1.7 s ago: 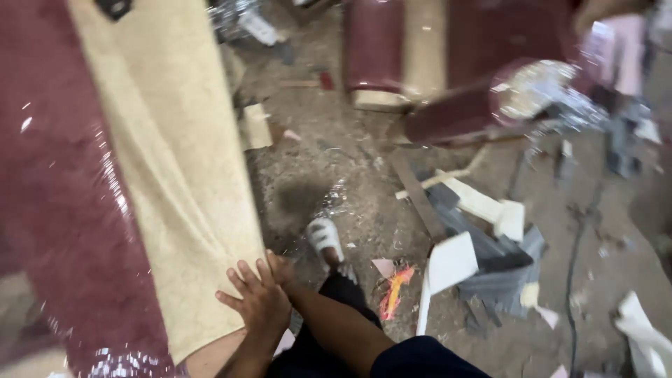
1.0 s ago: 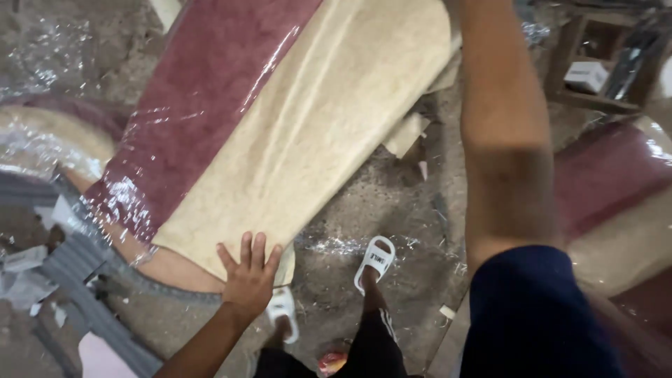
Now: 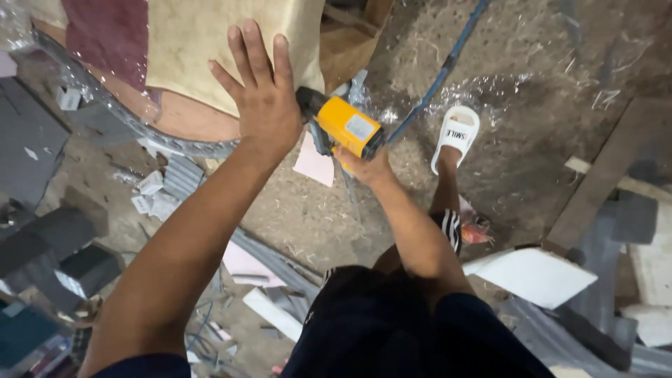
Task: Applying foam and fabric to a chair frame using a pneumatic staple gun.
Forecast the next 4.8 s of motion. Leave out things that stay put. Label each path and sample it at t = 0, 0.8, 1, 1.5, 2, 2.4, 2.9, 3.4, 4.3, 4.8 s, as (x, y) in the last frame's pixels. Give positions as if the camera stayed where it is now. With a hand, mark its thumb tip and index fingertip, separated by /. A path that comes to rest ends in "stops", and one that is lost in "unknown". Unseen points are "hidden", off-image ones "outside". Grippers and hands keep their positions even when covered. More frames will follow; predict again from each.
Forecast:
yellow pneumatic staple gun: (344, 128) (404, 114) (371, 147) (193, 162) (172, 157) (150, 144) (171, 130) (149, 124) (625, 194) hidden
beige upholstery fabric: (226, 47) outside outside outside (245, 3) outside outside outside outside outside
left hand: (278, 84)/(275, 37) (304, 99)/(294, 33) (288, 49)/outside (237, 82)/(217, 14) (215, 135)/(213, 71) (210, 141)/(200, 82) (188, 132)/(175, 87) (185, 136)/(168, 81) outside outside
right hand: (339, 151)/(341, 134) (381, 111)/(386, 112) (365, 120)/(371, 117) (237, 155)/(253, 140) (201, 155)/(214, 143) (179, 155)/(191, 129) (183, 144)/(191, 124) (149, 131)/(154, 115) (612, 178)/(607, 194) unknown

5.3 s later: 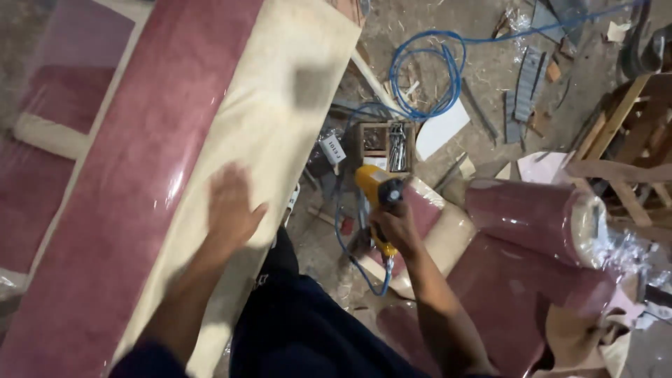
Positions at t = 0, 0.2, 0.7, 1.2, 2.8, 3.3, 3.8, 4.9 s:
yellow pneumatic staple gun: (380, 202) (401, 153) (364, 14) (356, 12) outside outside stops
beige upholstery fabric: (252, 158) (267, 111) (267, 112) (281, 117) (276, 99) (260, 127) (249, 139) (268, 132)
left hand: (266, 208)/(241, 173) (318, 110)/(314, 74) (347, 70)/(338, 27) (333, 60)/(327, 16) (315, 71)/(301, 29) (320, 156)/(321, 125) (320, 150)/(323, 122) (324, 122)/(336, 104)
right hand: (375, 215)/(375, 216) (395, 179)/(390, 165) (373, 66)/(367, 60) (365, 63)/(361, 45) outside (338, 101)/(308, 110) (327, 96)/(316, 95) (315, 105)/(330, 105)

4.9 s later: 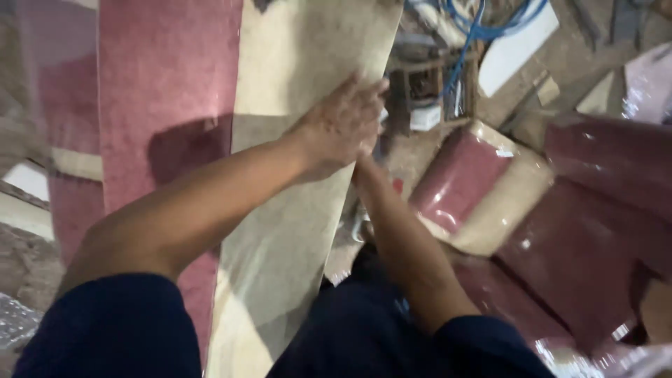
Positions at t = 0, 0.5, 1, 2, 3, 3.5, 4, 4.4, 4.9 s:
yellow pneumatic staple gun: (261, 4) hidden hidden (377, 149) (351, 122) (327, 98) (327, 98) hidden hidden
beige upholstery fabric: (294, 168) (298, 161) (302, 217) (317, 195) (270, 241) (269, 198) (267, 176) (273, 253) (284, 254)
left hand: (363, 146)/(376, 115) (364, 148)/(356, 136) (357, 135)/(351, 118) (372, 134)/(376, 101) (328, 285)/(315, 252) (317, 276)/(309, 247) (302, 275)/(292, 244) (287, 255)/(264, 200) (333, 247)/(326, 205)
right hand: (347, 106)/(367, 96) (404, 3)/outside unknown

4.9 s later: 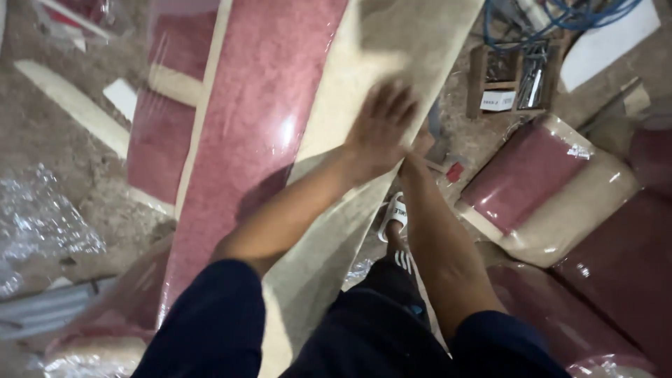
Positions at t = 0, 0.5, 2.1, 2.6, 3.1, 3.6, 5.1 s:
yellow pneumatic staple gun: hidden hidden hidden (440, 173) (443, 134) (489, 109) hidden
beige upholstery fabric: (352, 163) (351, 149) (372, 180) (399, 173) (411, 170) (342, 176) (329, 219)
left hand: (410, 152)/(412, 102) (434, 119)/(453, 80) (423, 120)/(419, 107) (417, 117)/(410, 110) (430, 122)/(450, 92) (416, 87)/(405, 73) (309, 227)/(293, 180)
right hand: (412, 110)/(400, 98) (392, 106)/(393, 72) unknown

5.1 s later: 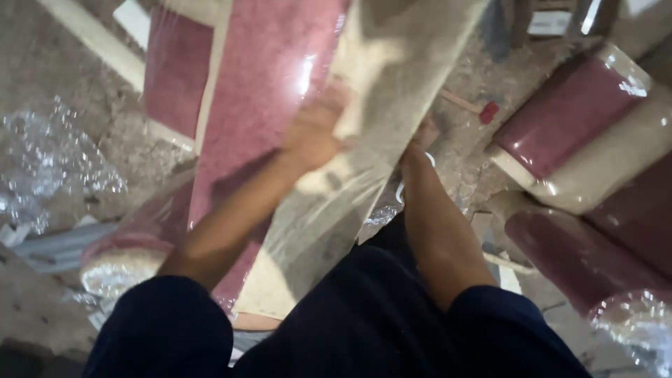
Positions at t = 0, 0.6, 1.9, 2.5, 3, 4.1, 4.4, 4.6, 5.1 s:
yellow pneumatic staple gun: hidden hidden hidden hidden hidden (429, 123) (443, 119) (527, 109) (352, 111)
beige upholstery fabric: (368, 136) (382, 117) (354, 149) (353, 136) (352, 155) (361, 173) (353, 176) (355, 155) (318, 200)
left hand: (354, 131)/(338, 77) (423, 134)/(440, 89) (409, 118)/(419, 90) (406, 123)/(407, 113) (413, 114)/(424, 99) (406, 123)/(437, 77) (401, 130)/(430, 75) (422, 112)/(441, 71) (362, 239)/(354, 213)
right hand: (413, 107)/(402, 109) (394, 115)/(397, 113) (419, 117)/(401, 131) (417, 93)/(419, 101) unknown

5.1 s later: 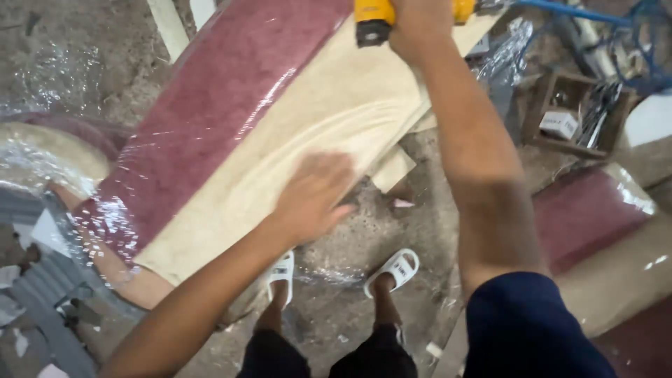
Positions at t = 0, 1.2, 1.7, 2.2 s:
yellow pneumatic staple gun: (391, 15) (370, 9) (370, 9) hidden
beige upholstery fabric: (315, 136) (313, 163) (319, 133) (309, 163)
left hand: (350, 211)/(351, 169) (353, 163)/(386, 126) (372, 152)/(374, 135) (371, 154)/(367, 138)
right hand: (394, 23)/(392, 5) (375, 165)/(379, 160) (383, 118)/(394, 113) unknown

